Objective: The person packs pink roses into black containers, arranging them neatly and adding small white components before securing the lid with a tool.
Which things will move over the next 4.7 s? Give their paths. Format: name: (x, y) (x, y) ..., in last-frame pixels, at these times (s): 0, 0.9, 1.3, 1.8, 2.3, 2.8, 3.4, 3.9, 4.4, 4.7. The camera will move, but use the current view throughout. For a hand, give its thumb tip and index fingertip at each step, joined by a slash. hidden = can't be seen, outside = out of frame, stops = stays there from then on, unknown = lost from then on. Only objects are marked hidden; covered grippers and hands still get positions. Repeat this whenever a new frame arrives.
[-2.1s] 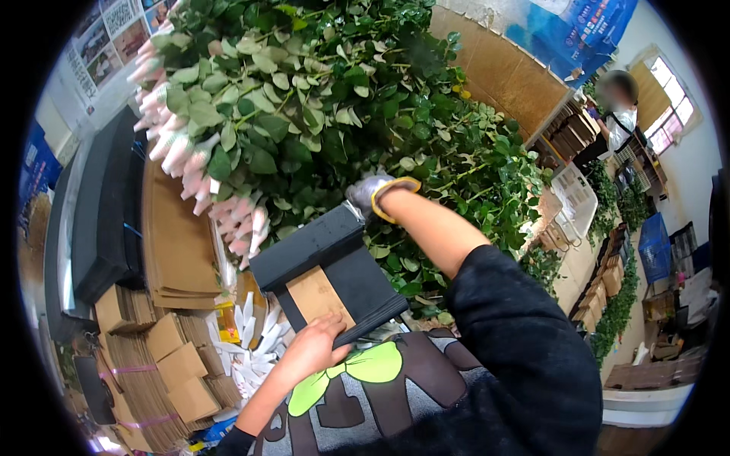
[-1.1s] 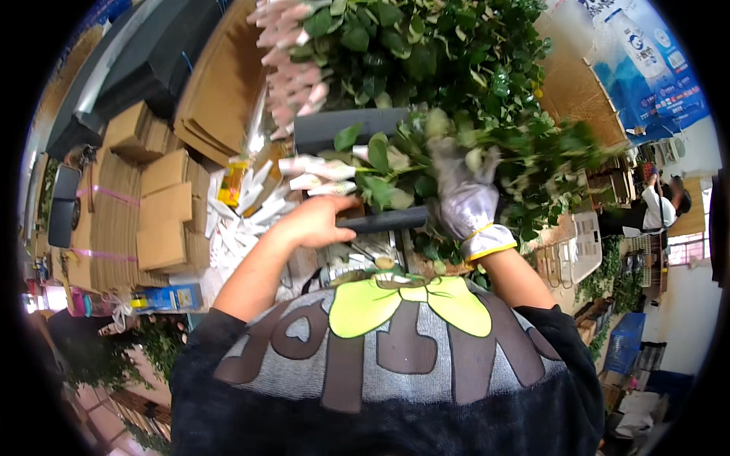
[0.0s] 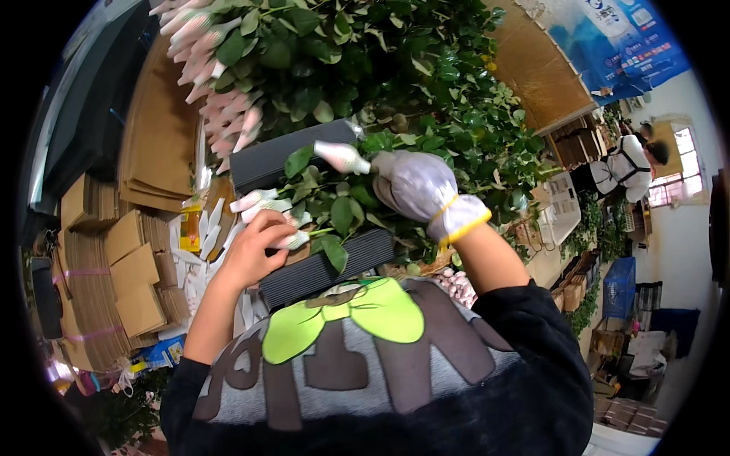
bunch of pink roses: (348, 205) (312, 204) (308, 206) (335, 205) (331, 202) (346, 203) (346, 204) (327, 218) (322, 220) (312, 221)
left hand: (285, 253)/(293, 233) (289, 263)/(295, 240) (292, 262)/(298, 238) (292, 261)/(291, 219) (289, 246)/(295, 218) (294, 245)/(296, 215) (299, 240)/(293, 215) (299, 236)/(293, 210) (295, 237)/(286, 196) (282, 228)/(273, 211)
right hand: (382, 180)/(379, 169) (325, 227)/(326, 223) (326, 225)/(333, 220) (360, 173)/(348, 162) (402, 170)/(399, 151) (415, 142)/(405, 121) (323, 143)/(295, 105) (322, 197)/(305, 171) (323, 201)/(301, 187) (323, 230)/(302, 214)

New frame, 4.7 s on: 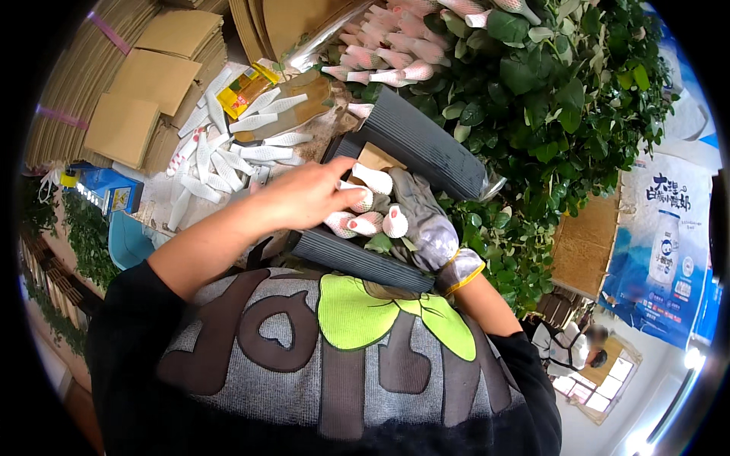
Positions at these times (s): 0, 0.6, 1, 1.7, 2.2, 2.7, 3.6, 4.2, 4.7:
bunch of pink roses: (382, 211) (374, 212) (379, 214) (381, 206) (383, 216) (391, 225) (368, 211) (357, 216) (395, 218)
left hand: (356, 193)/(354, 165) (279, 113)/(278, 100) (343, 222)/(353, 212) (325, 241)/(312, 218) (291, 216)/(280, 210) (381, 228)/(384, 214) (329, 225)/(373, 185) (325, 227)/(353, 202) (340, 216)/(361, 187)
right hand: (381, 224)/(375, 193) (367, 229)/(365, 199) (382, 223)/(370, 192) (375, 228)/(370, 195) (377, 230)/(367, 197) (391, 217)/(383, 183) (395, 220)/(395, 204) (378, 202)/(385, 195) (450, 254)/(462, 232)

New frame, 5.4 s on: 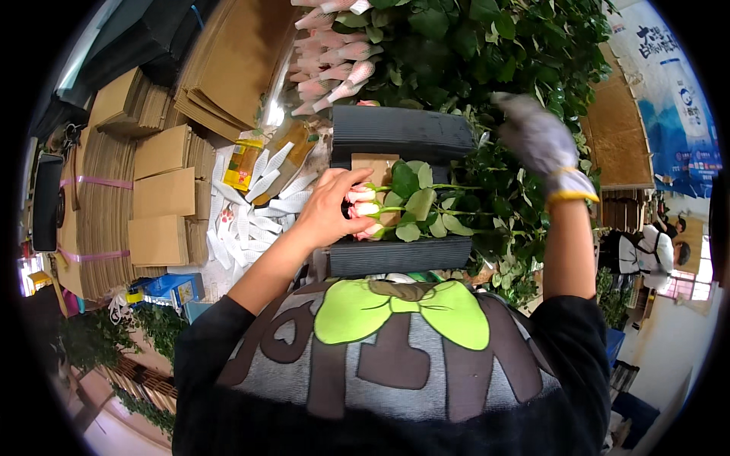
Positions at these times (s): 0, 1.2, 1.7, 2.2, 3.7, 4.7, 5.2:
bunch of pink roses: (411, 209) (416, 197) (413, 202) (413, 197) (395, 187) (389, 181) (408, 197)
single pink rose: (368, 104) (368, 104) (414, 62) (361, 162) stops
left hand: (365, 221)/(369, 178) (364, 207)/(373, 183) (363, 202)/(371, 168) (367, 211)/(371, 177) (362, 229)/(369, 189) (361, 227)/(369, 190) (377, 221)/(381, 185)
right hand: (504, 124)/(491, 102) (507, 167)/(499, 150) (521, 123)/(515, 111) (471, 174)/(476, 163) (397, 235)/(399, 230) (382, 233)/(386, 224) (208, 186)/(169, 169)

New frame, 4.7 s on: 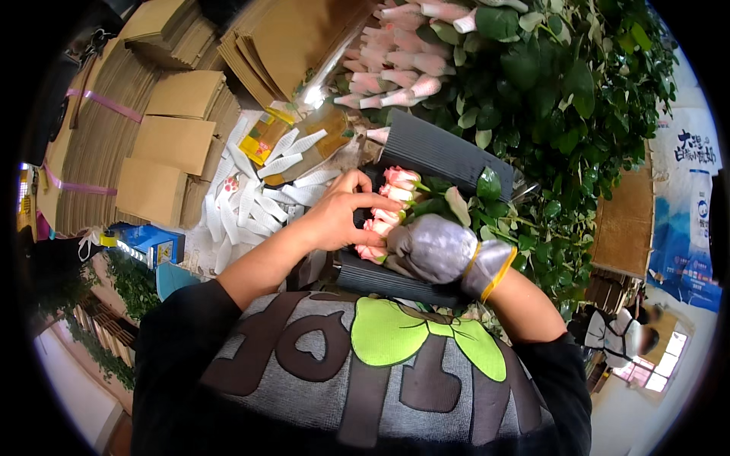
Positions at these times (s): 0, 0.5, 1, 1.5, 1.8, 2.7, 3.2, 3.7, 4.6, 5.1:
bunch of pink roses: (424, 211) (436, 231) (441, 237) (457, 267) hidden hidden hidden hidden hidden hidden
black corrugated wrapper with clear film: (422, 205) (422, 205) (422, 205) (422, 205) (422, 205) (405, 225) (410, 220) (415, 224) (414, 231) (408, 232)
small brown cardboard sheet: (151, 189) (151, 189) (482, 350) (418, 227) (402, 217) (390, 254) (390, 254) (383, 246) (382, 244) (394, 247)
left hand: (374, 244)/(394, 210) (392, 242)/(407, 208) (381, 241)/(400, 206) (370, 228)/(383, 199) (365, 229)/(374, 206) (382, 245)/(429, 208) (380, 236)/(401, 225) (350, 254)/(357, 232) (349, 239)/(348, 222) (368, 254)/(410, 226)
right hand: (398, 259)/(403, 251) (230, 151)/(191, 117) (557, 305)/(541, 250) (438, 223)/(438, 217) (416, 219)/(420, 212) (418, 247)/(422, 237) (417, 266)/(435, 247) (399, 237)/(416, 221) (399, 234)/(418, 221) (421, 293)/(429, 251)

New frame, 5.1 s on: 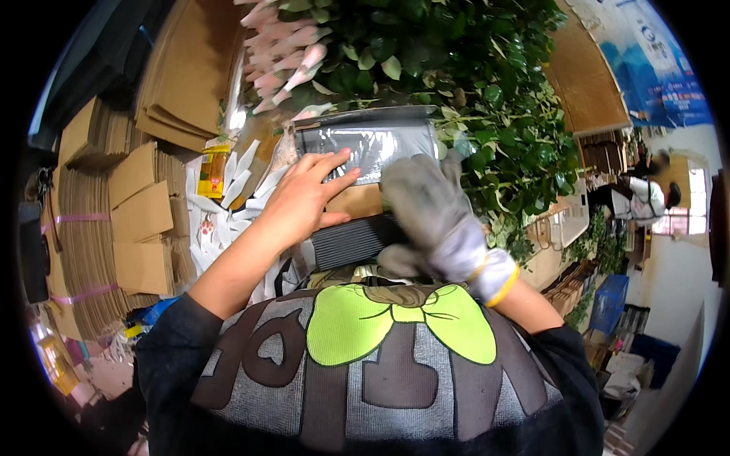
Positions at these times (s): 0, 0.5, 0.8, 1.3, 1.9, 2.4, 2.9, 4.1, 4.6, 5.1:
black corrugated wrapper with clear film: (365, 182) (361, 165) (362, 161) (361, 163) (358, 157) (367, 159) (377, 172) (355, 165) (359, 159) (359, 169)
grey plier stapler: hidden hidden hidden hidden (274, 243) (245, 227) (284, 214) (303, 240) (309, 241) (272, 161)
left hand: (339, 219)/(359, 174) (302, 186)/(329, 161) (347, 209)/(334, 154) (343, 184)/(346, 167) (294, 256)/(268, 237) (267, 278)/(257, 233) (270, 247)/(286, 193) (294, 258)/(284, 231) (289, 269)/(287, 248) (251, 162)/(267, 139)
right hand: (395, 226)/(373, 181) (344, 178)/(345, 156) (350, 171)/(347, 149) (386, 175)/(366, 127) (327, 156)/(334, 144) (332, 157)/(340, 144) (332, 171)/(343, 157) (332, 149)/(335, 139) (333, 152)/(334, 144) (332, 151)/(330, 145)

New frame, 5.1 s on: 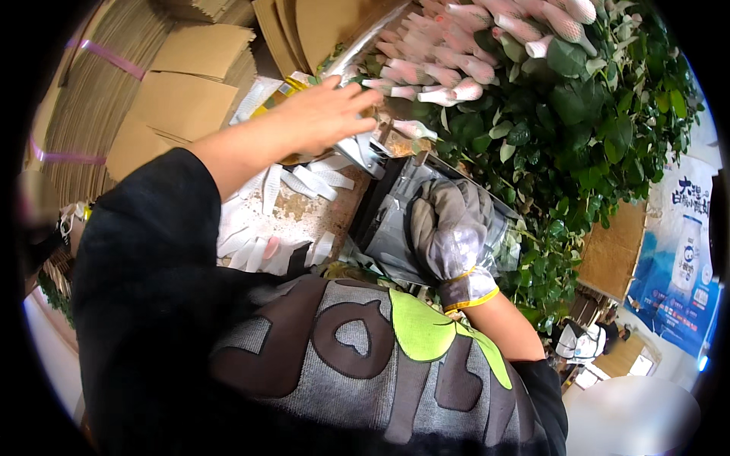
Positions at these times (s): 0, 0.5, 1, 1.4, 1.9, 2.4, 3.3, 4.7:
black corrugated wrapper with clear film: (431, 222) (437, 219) (443, 220) (442, 235) (442, 217) (445, 226) (437, 212) (437, 212)
grey plier stapler: (356, 148) (359, 148) (339, 116) (435, 202) (498, 261) (500, 259) hidden hidden
heap of white mesh sleeves: (274, 211) (274, 211) (274, 211) (274, 211) (274, 211) (274, 211) (179, 283) hidden
left hand: (334, 132)/(367, 124) (341, 131)/(371, 127) (333, 147)/(337, 105) (448, 225)/(444, 171) (437, 254)/(468, 236) (449, 243)/(475, 226) (225, 226)/(207, 208) (408, 293)/(428, 274)
right hand: (430, 197)/(434, 193) (427, 201)/(434, 194) (429, 194)/(430, 171) (528, 257)/(547, 211) (509, 281)/(515, 262) (503, 280)/(506, 254) (337, 268)/(343, 253) (410, 292)/(407, 283)

